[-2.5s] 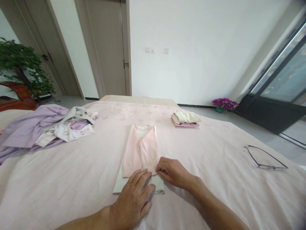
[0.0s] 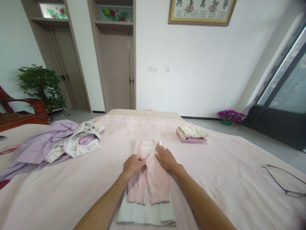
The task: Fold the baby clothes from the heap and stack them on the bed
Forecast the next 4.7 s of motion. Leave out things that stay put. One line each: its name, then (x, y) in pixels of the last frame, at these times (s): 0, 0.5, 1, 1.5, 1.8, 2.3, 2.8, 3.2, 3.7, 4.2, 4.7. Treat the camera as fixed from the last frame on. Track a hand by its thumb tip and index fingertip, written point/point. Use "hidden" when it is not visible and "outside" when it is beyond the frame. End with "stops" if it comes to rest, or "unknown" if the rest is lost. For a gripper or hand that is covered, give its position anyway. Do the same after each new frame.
pink and white baby top: (147, 178) (148, 179) (148, 179) (148, 179) (148, 179) (148, 179) (147, 179) (148, 180) (148, 180) (148, 171) (148, 161)
left hand: (143, 162)/(142, 165) (153, 167)/(152, 155) (144, 156)/(142, 147) (146, 164)/(145, 152) (146, 199)/(151, 175) (123, 194)/(131, 189) (121, 195)/(129, 194) (124, 194)/(128, 196) (125, 195)/(130, 193) (128, 182)/(130, 184) (128, 166)/(127, 171)
right hand: (157, 155)/(156, 148) (157, 150)/(157, 143) (154, 157)/(153, 148) (152, 166)/(152, 154) (154, 184)/(151, 167) (170, 192)/(161, 188) unknown

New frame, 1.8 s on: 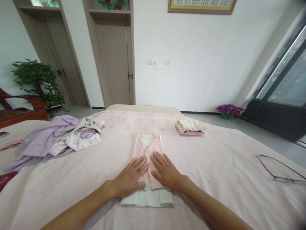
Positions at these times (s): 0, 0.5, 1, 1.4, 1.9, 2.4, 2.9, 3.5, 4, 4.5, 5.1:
pink and white baby top: (148, 169) (148, 169) (148, 169) (148, 169) (148, 169) (148, 162) (148, 153) stops
left hand: (146, 185)/(151, 165) (126, 181)/(133, 177) (123, 183)/(131, 182) (126, 182)/(130, 183) (128, 182)/(132, 180) (130, 171)/(132, 172) (130, 157)/(129, 162) (131, 157)/(134, 154) (136, 153)/(133, 153) (133, 152)/(133, 155) (134, 152)/(135, 152)
right hand: (154, 172)/(151, 158) (168, 179)/(161, 176) unknown

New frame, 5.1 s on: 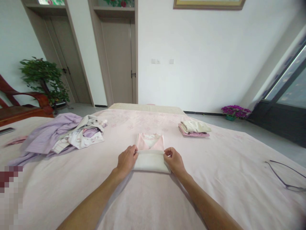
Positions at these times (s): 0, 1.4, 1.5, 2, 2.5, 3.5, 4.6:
left hand: (136, 153)/(137, 153) (134, 154)/(138, 152) (133, 155)/(138, 153) (135, 154)/(136, 155) (137, 152)/(136, 149) (127, 169)/(140, 155) (136, 154)/(136, 156)
right hand: (166, 155)/(165, 153) (164, 161)/(161, 160) (163, 163)/(161, 162) (164, 159)/(164, 161) (165, 157)/(162, 150) (171, 168)/(162, 160) (170, 162)/(163, 158)

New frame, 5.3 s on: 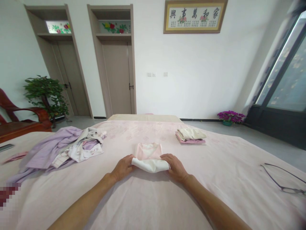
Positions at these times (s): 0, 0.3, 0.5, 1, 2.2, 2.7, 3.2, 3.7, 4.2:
pink and white baby top: (150, 159) (149, 170) (149, 163) (149, 161) (150, 163) (150, 164) (147, 163) (152, 162) (164, 145)
left hand: (139, 165)/(138, 163) (135, 176)/(134, 176) (138, 164)/(136, 170) (137, 159)/(133, 164) (127, 175)/(136, 169) (136, 163)/(134, 157) (145, 175)/(147, 170) (138, 169)/(144, 166) (125, 155)/(125, 149)
right hand: (166, 167)/(160, 161) (165, 173)/(164, 175) (164, 161)/(166, 169) (162, 157)/(165, 162) (173, 172)/(168, 172) (165, 163)/(166, 157) (153, 168)/(150, 154) (147, 175)/(145, 158) (169, 141)/(166, 140)

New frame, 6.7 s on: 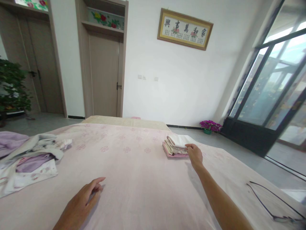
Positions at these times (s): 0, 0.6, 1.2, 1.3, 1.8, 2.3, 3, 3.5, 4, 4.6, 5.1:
lilac long-sleeved baby shirt: (10, 142) (10, 142) (10, 142) (10, 142) outside outside outside (85, 207) (106, 199) (94, 229) hidden
left hand: (99, 190)/(104, 179) (100, 191)/(105, 183) (90, 184)/(96, 178) (79, 180)/(86, 173) outside outside (57, 203)/(69, 184) (39, 150)/(47, 146) (49, 200)/(67, 184) outside outside/(104, 201)
right hand: (187, 146)/(185, 145) (170, 138)/(175, 138) (140, 198)/(140, 182) (140, 199)/(138, 183) (139, 198)/(139, 183) (140, 197)/(140, 182) (142, 195)/(138, 198) (145, 174)/(142, 174) (187, 183)/(184, 183) (124, 222)/(119, 226) (134, 176)/(130, 165)

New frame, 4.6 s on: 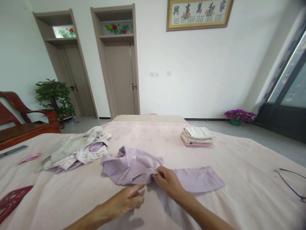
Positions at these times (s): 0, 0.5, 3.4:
lilac long-sleeved baby shirt: (146, 169) (138, 181) hidden
left hand: (142, 196)/(146, 190) (132, 167)/(148, 157) (150, 154)/(149, 147)
right hand: (158, 178)/(155, 180) (162, 147)/(158, 143) unknown

